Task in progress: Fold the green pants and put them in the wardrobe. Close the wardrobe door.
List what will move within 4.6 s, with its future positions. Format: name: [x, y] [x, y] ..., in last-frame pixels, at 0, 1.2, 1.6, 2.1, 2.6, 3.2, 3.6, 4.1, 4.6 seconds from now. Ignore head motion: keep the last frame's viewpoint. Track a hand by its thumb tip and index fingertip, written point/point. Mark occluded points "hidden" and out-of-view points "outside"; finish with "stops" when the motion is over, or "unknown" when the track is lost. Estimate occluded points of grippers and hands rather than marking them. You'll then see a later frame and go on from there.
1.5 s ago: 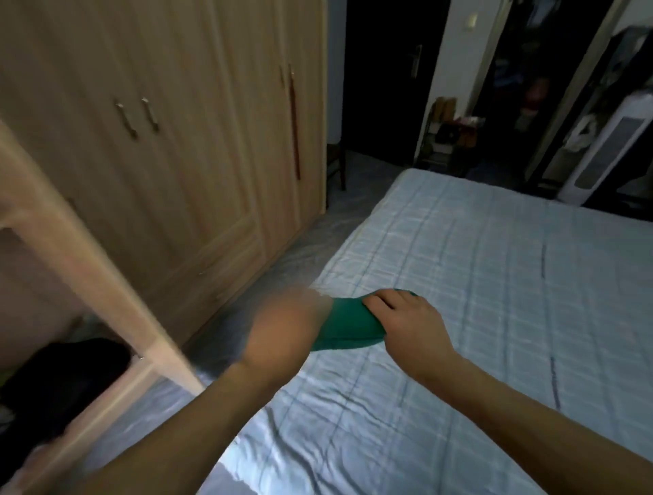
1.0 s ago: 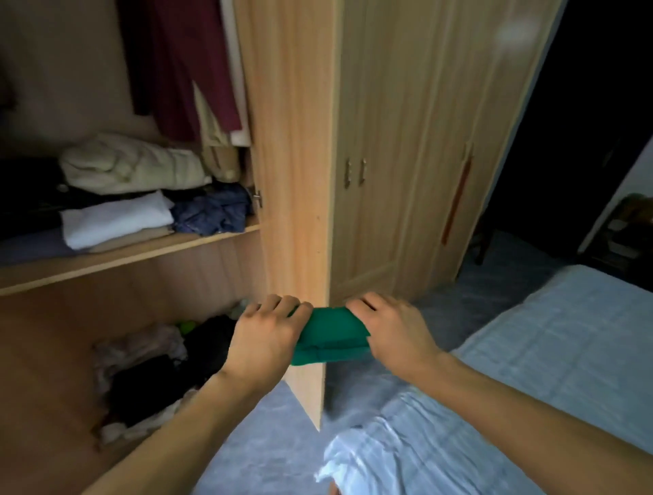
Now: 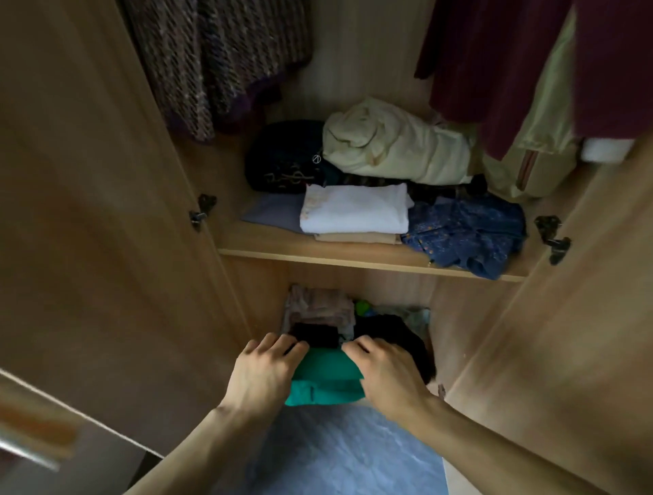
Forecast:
folded green pants: [324, 376] [366, 346] [380, 332] [380, 340] [385, 340] [379, 338] stops
left hand: [285, 375]/[301, 358] [347, 344]/[355, 335] [365, 343]/[373, 335] [377, 338]/[378, 323] [383, 337]/[383, 324] [349, 345]/[346, 331] [333, 330]/[332, 318] [375, 322]/[364, 295] [428, 340]/[403, 289]
right hand: [370, 398]/[349, 359] [383, 351]/[375, 334] [394, 350]/[386, 335] [383, 336]/[388, 322] [388, 337]/[393, 326] [375, 343]/[380, 330] [364, 336]/[369, 316] [424, 346]/[435, 307] [528, 384]/[552, 310]

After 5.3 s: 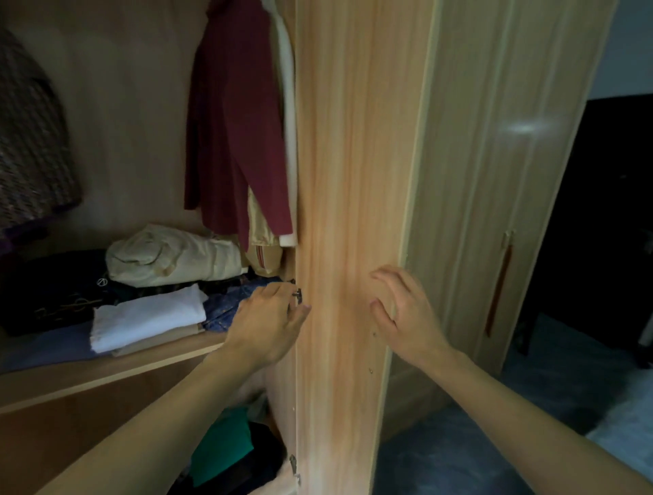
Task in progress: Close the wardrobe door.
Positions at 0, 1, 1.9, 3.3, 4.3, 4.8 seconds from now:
wooden wardrobe door, right-hinged: [352, 235] [325, 233] [231, 220] [248, 214] [242, 238] [242, 238]
left hand: [306, 301]/[294, 301] [326, 287]/[324, 279] [179, 285]/[172, 278] [162, 258]/[155, 248] [156, 278]/[143, 265] [22, 342]/[7, 329]
right hand: [374, 299]/[372, 275] [325, 281]/[330, 234] [173, 273]/[188, 205] [176, 253]/[179, 199] [176, 255]/[180, 224] [58, 333]/[62, 292]

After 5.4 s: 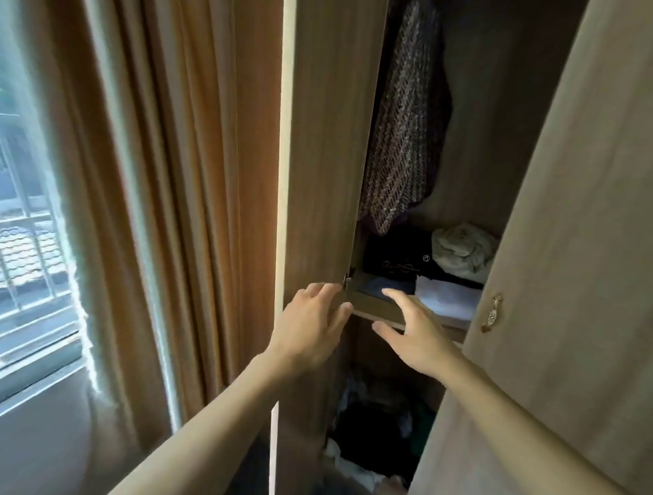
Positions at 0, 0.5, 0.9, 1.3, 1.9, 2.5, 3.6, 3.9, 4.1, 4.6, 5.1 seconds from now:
wooden wardrobe door, left-hinged: [319, 225] [319, 212] [334, 220] [356, 234] [392, 234] [422, 236] [429, 201] [426, 197] [423, 196] [420, 200] [421, 191]
left hand: [348, 299]/[340, 285] [308, 244]/[277, 194] [333, 253]/[313, 202] [340, 265]/[360, 213] [391, 264]/[423, 221] [460, 266]/[479, 224] [485, 261]/[496, 213] [482, 262]/[494, 212] [480, 261]/[491, 212] [480, 257]/[493, 213] [479, 262]/[488, 220]
right hand: [374, 319]/[383, 285] [353, 310]/[358, 280] [361, 306]/[368, 274] [370, 306]/[381, 273] [410, 295]/[417, 261] [475, 278]/[487, 254] [504, 250]/[551, 219] [514, 258]/[553, 213] stops

